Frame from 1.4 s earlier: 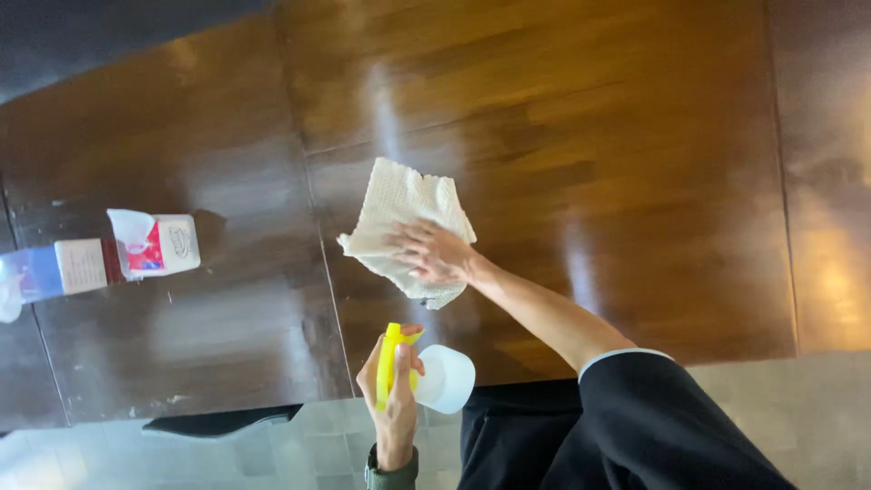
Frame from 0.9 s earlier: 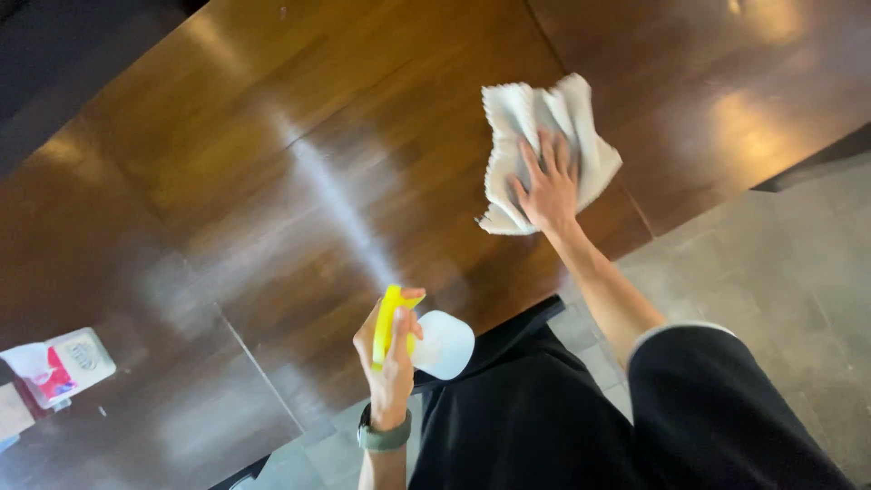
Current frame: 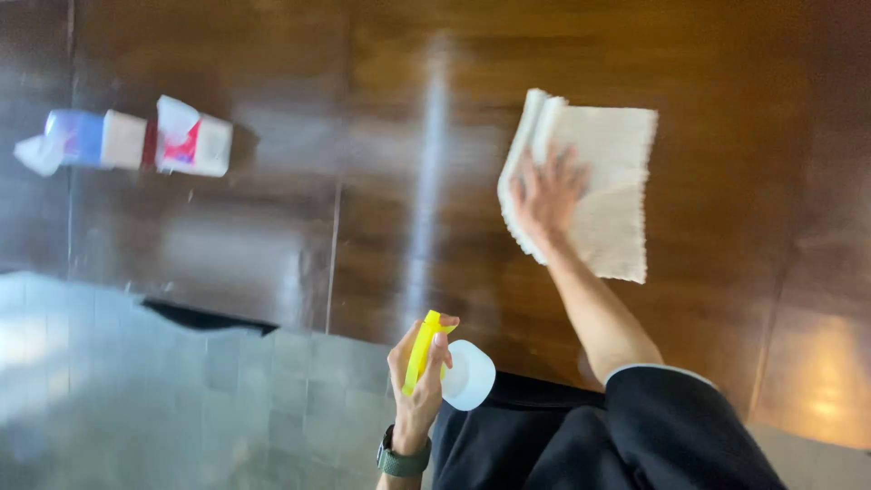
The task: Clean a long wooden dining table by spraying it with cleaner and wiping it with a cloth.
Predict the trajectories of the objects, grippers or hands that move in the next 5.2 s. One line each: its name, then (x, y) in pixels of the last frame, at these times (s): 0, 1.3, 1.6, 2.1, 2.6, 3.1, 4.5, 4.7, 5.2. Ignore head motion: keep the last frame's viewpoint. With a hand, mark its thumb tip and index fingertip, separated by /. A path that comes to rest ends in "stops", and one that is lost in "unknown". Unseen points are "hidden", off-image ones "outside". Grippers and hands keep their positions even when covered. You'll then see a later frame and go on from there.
cream cleaning cloth: (582, 184) (655, 124) (671, 201) (415, 273) (748, 303) (490, 346) (336, 406) (381, 404) (360, 339)
white spray bottle with yellow trigger: (452, 367) (351, 322) (349, 320) (397, 346) (452, 375) (414, 444) outside (389, 467) (375, 403)
left hand: (440, 331)/(453, 324) (348, 305)/(359, 298) (343, 295)/(358, 292) (384, 311)/(405, 301) (444, 327)/(465, 317) (400, 385)/(420, 373) (361, 454)/(370, 429) (360, 421)/(371, 393) (348, 355)/(365, 334)
right hand: (513, 182)/(527, 150) (676, 95)/(702, 113) (655, 175)/(686, 172) (405, 317)/(383, 293) (688, 258)/(742, 239) (448, 395)/(435, 355) (360, 388)/(351, 374) (364, 379)/(351, 371) (409, 218)/(406, 184)

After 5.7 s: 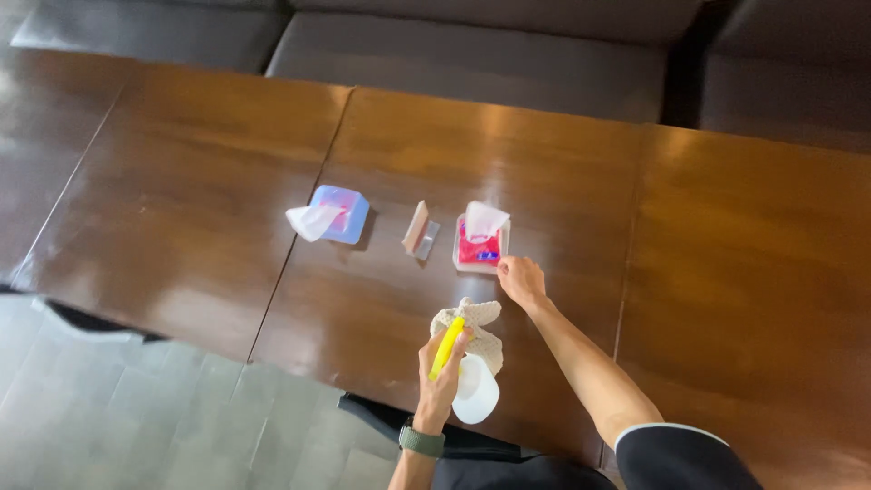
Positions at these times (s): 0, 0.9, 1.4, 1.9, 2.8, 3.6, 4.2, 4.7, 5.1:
cream cleaning cloth: (470, 331) (575, 379) (569, 382) (547, 355) (417, 334) (485, 326) (582, 349) (602, 351) (495, 357)
white spray bottle with yellow trigger: (467, 377) (544, 412) (544, 417) (528, 396) (416, 376) (476, 368) (566, 389) (597, 399) (498, 404)
white tissue box with red pack: (482, 241) (737, 336) (764, 339) outside stops
acrylic table number 15 sign: (421, 231) (421, 231) (421, 231) (421, 231) (452, 203) (553, 242) (675, 286) (655, 304) (536, 279)
left hand: (462, 337)/(468, 330) (555, 370)/(559, 375) (553, 375)/(556, 378) (525, 350)/(530, 347) (407, 339)/(414, 335) (476, 332)/(484, 332) (565, 348)/(567, 349) (581, 355)/(584, 356) (476, 369)/(481, 362)
right hand: (500, 270)/(500, 272) (710, 355)/(701, 351) (726, 356)/(735, 348) (678, 318)/(708, 302) (466, 227)/(461, 215) (564, 271)/(557, 249) (656, 297)/(652, 289) (628, 267)/(614, 274) (520, 236)/(510, 242)

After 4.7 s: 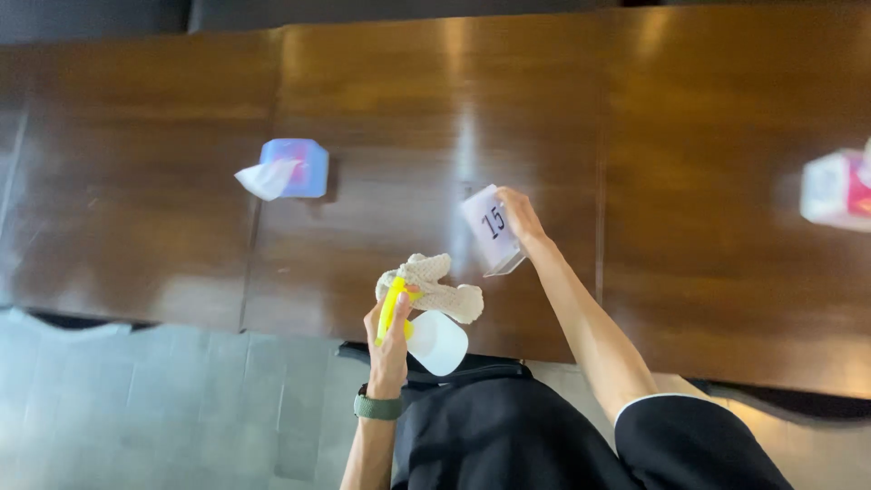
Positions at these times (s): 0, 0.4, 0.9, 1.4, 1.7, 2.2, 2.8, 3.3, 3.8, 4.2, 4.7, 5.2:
cream cleaning cloth: (430, 287) (331, 308) (160, 348) (115, 379) (124, 360) (242, 299) (624, 279) (637, 304) (673, 364) (679, 381) (523, 236) (514, 226)
white spray bottle with yellow trigger: (425, 333) (335, 352) (160, 392) (118, 424) (132, 406) (206, 350) (344, 308) (341, 316) (333, 294) (360, 304) (347, 307) (339, 287)
acrylic table number 15 sign: (493, 230) (405, 220) (235, 242) (170, 252) (166, 255) (161, 230) stops
blue tissue box: (294, 169) (294, 169) (206, 207) (117, 194) stops
left hand: (402, 295)/(417, 294) (308, 323)/(323, 314) (148, 363)/(166, 354) (95, 395)/(123, 384) (113, 375)/(136, 365) (204, 319)/(223, 310) (364, 251)/(371, 254) (364, 256)/(359, 277) (355, 229)/(359, 246) (393, 253)/(385, 270) (352, 262)/(361, 266) (339, 252)/(349, 254)
right hand: (497, 191)/(488, 201) (393, 177)/(391, 184) (200, 201)/(204, 202) (156, 226)/(156, 224) (163, 247)/(163, 239) (280, 284)/(283, 270) (659, 251)/(647, 249) (737, 296)/(723, 276) (769, 385)/(764, 352) (779, 391)/(762, 353) (489, 242)/(496, 229) (492, 216)/(534, 201)

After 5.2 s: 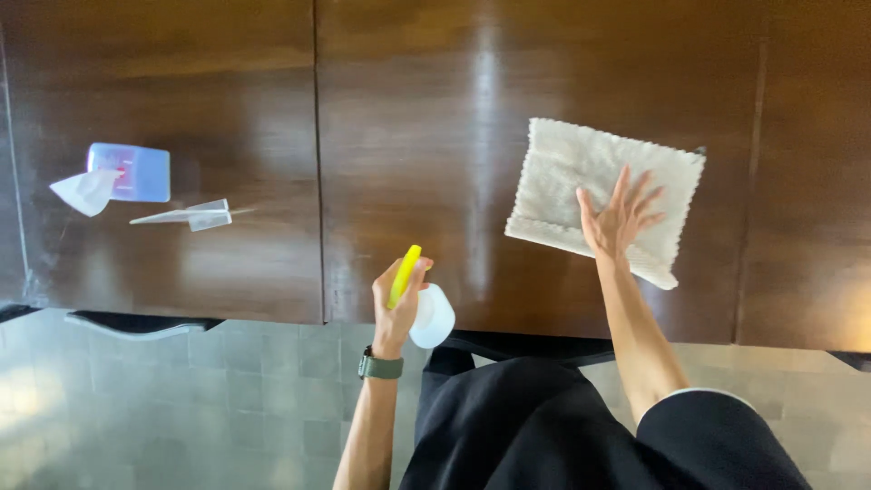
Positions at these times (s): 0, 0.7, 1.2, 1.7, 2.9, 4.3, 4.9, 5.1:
cream cleaning cloth: (606, 199) (387, 144) (533, 135) (672, 223) (526, 262) (345, 282) (516, 209) (632, 225)
white spray bottle with yellow trigger: (423, 304) (381, 283) (427, 281) (446, 279) (433, 358) (339, 451) (414, 414) (493, 360)
left hand: (419, 264)/(428, 262) (373, 254)/(381, 252) (422, 249)/(429, 244) (456, 251)/(461, 247) (419, 311)/(433, 305) (313, 414)/(330, 402) (396, 362)/(410, 357) (493, 308)/(498, 305)
right hand: (579, 190)/(629, 166) (350, 175)/(352, 130) (516, 144)/(532, 106) (652, 208)/(698, 203) (517, 274)/(519, 236) (335, 322)/(309, 290) (500, 220)/(499, 173) (613, 231)/(631, 184)

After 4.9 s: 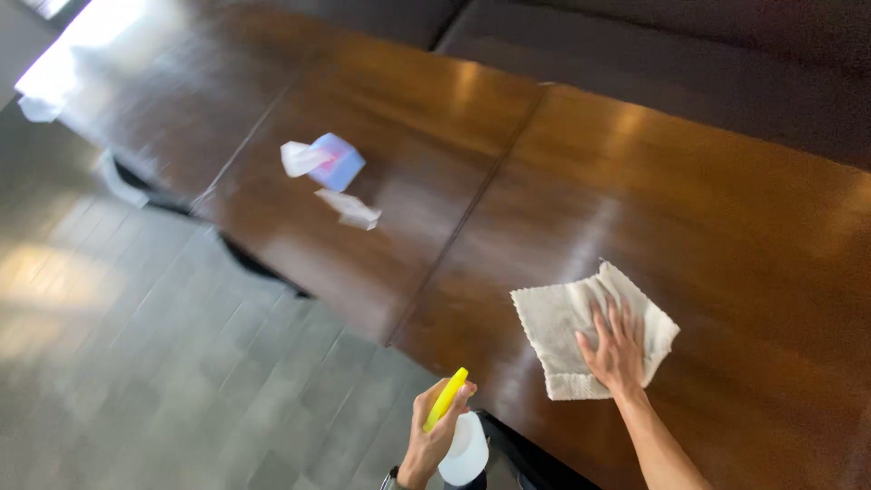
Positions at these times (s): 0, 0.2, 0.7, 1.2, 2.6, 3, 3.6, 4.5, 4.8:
cream cleaning cloth: (595, 332) (691, 398) outside (708, 416) (826, 387) (768, 332) (580, 141) (861, 242) (825, 258)
white spray bottle with yellow trigger: (459, 436) (543, 426) (616, 440) (503, 382) (600, 304) (588, 290) (556, 218) (586, 229) (579, 235)
left hand: (467, 386)/(474, 391) (564, 384)/(564, 387) (646, 402)/(640, 401) (525, 342)/(525, 349) (607, 277)/(606, 275) (600, 262)/(599, 268) (555, 197)/(557, 207) (595, 210)/(594, 221) (588, 215)/(587, 225)
right hand: (577, 334)/(594, 298) (671, 394)/(701, 364) (762, 466)/(813, 465) (681, 373)/(734, 377) (803, 372)/(870, 389) (736, 293)/(790, 315) (545, 151)/(564, 121) (844, 227)/outside (802, 232)/(846, 250)

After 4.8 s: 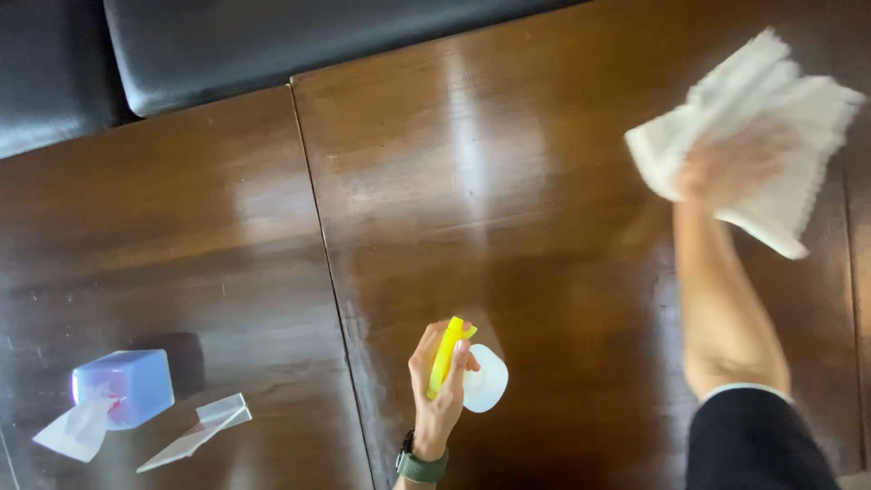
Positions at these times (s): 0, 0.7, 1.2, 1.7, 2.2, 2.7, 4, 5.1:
cream cleaning cloth: (749, 142) (479, 345) (859, 369) (553, 373) outside (594, 465) (437, 313) (787, 209)
white spray bottle with yellow trigger: (472, 372) outside outside outside outside outside outside (507, 423)
left hand: (466, 339)/(473, 333) outside outside outside outside outside (405, 480)/(415, 458) (497, 392)/(499, 376)
right hand: (709, 123)/(765, 116) (482, 360)/(463, 320) (829, 372)/outside (492, 385)/(530, 334) outside outside/(578, 438) (411, 354)/(397, 306) (774, 170)/(842, 173)

